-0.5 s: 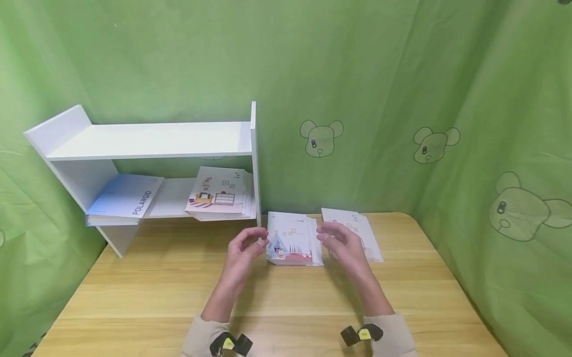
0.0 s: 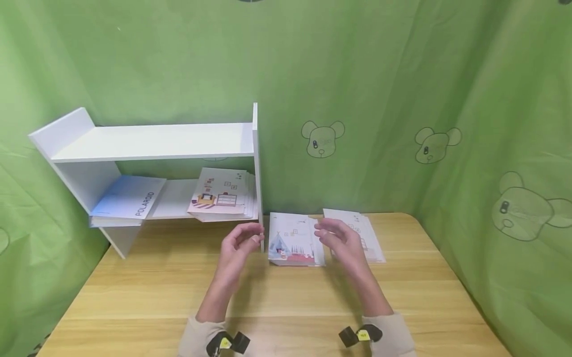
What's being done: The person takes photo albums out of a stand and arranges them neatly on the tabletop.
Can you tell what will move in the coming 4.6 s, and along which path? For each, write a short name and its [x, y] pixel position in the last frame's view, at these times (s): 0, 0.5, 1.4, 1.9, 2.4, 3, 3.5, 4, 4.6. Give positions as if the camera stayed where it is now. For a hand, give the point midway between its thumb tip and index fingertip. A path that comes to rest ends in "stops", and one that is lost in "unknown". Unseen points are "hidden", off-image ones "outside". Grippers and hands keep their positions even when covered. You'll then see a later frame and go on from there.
left hand: [273, 231] [260, 226] [238, 220] [217, 214] [205, 214] [200, 213] [203, 212] stops
right hand: [334, 226] [322, 221] [298, 219] [290, 219] [284, 219] [278, 219] [273, 218] stops

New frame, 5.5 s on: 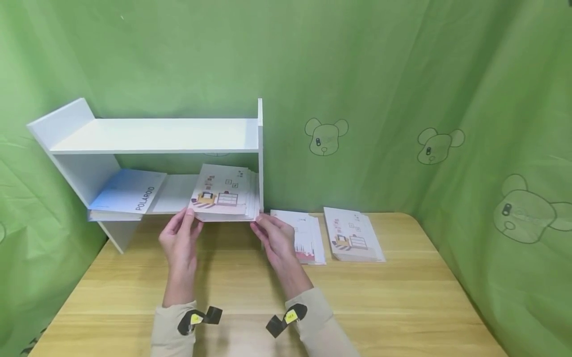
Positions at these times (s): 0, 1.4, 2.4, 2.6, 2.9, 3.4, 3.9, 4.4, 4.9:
photo album with orange armchair cover: [224, 191] [221, 199] [222, 205] [222, 206] [222, 208] [220, 214] [219, 217] [220, 222] [219, 228]
left hand: [207, 208] [203, 215] [202, 221] [201, 222] [200, 223] [199, 225] [197, 229] [198, 237] [198, 245]
right hand: [272, 217] [271, 221] [271, 227] [271, 229] [271, 232] [271, 237] [271, 235] [273, 238] [273, 244]

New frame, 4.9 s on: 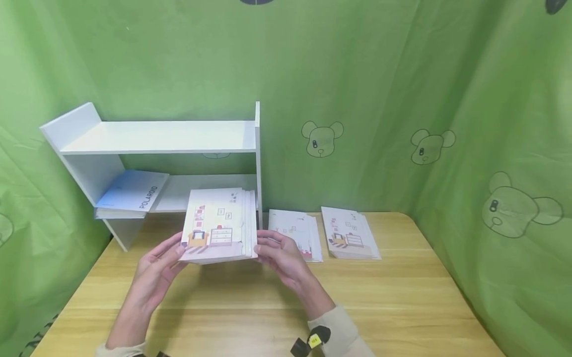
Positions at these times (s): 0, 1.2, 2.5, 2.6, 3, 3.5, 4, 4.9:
photo album with orange armchair cover: [219, 224] [220, 238] [238, 248] [240, 249] [249, 249] [260, 250] [268, 252] [285, 253]
left hand: [199, 241] [198, 252] [216, 263] [218, 263] [227, 264] [239, 263] unknown
right hand: [271, 240] [271, 248] [287, 258] [289, 258] [297, 260] [308, 262] [315, 264] [331, 266]

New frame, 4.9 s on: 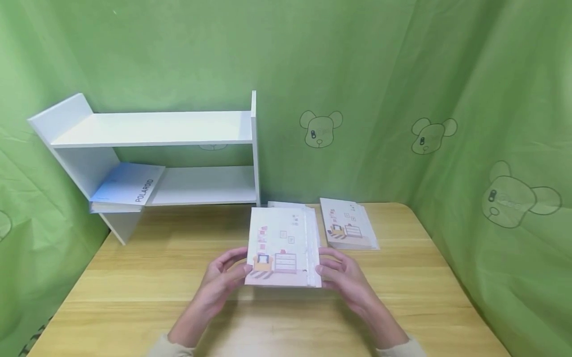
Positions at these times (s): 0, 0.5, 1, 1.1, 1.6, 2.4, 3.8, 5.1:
photo album with orange armchair cover: [283, 246] [290, 246] [295, 246] [296, 246] [301, 247] [308, 250] [321, 256] [329, 264]
left hand: [263, 258] [270, 258] [276, 257] [277, 257] [282, 258] [289, 260] [303, 265] [311, 273]
right hand: [330, 258] [337, 258] [341, 258] [342, 258] [347, 259] [353, 262] [367, 269] [373, 278]

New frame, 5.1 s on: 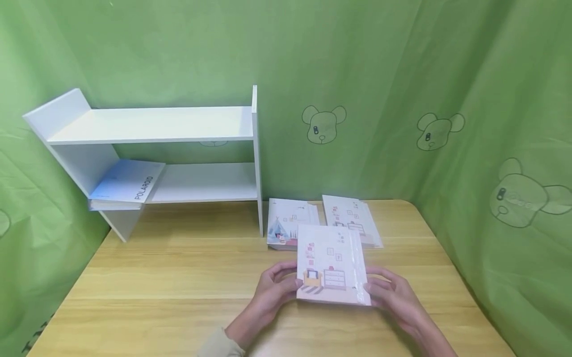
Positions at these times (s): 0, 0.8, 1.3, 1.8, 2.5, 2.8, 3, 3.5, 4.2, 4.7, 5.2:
photo album with orange armchair cover: [332, 263] [342, 268] [350, 272] [358, 277] [367, 282] stops
left hand: [313, 272] [324, 277] [333, 280] [341, 287] [348, 288] [350, 288] [350, 288] [350, 288] [350, 286] [344, 279] [334, 274]
right hand: [377, 277] [388, 282] [398, 285] [406, 289] [413, 290] [413, 289] [413, 290] [413, 291] [417, 291] [416, 277] [405, 267]

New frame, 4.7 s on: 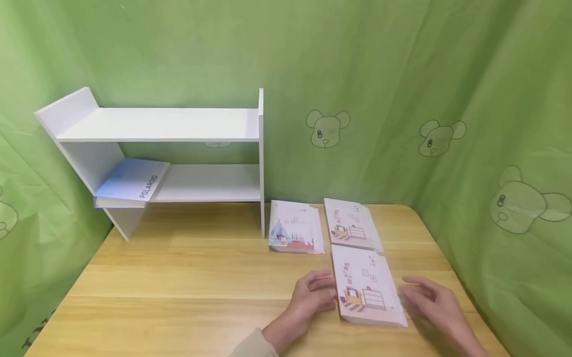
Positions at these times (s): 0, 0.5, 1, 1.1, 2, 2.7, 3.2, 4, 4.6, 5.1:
left hand: [345, 282] [335, 276] [320, 263] [316, 259] [294, 241] [273, 232] [256, 225] [228, 217] [216, 215] [202, 213]
right hand: [416, 281] [406, 270] [393, 265] [390, 263] [365, 245] [350, 238] [337, 233] [319, 226] [300, 226] [287, 226]

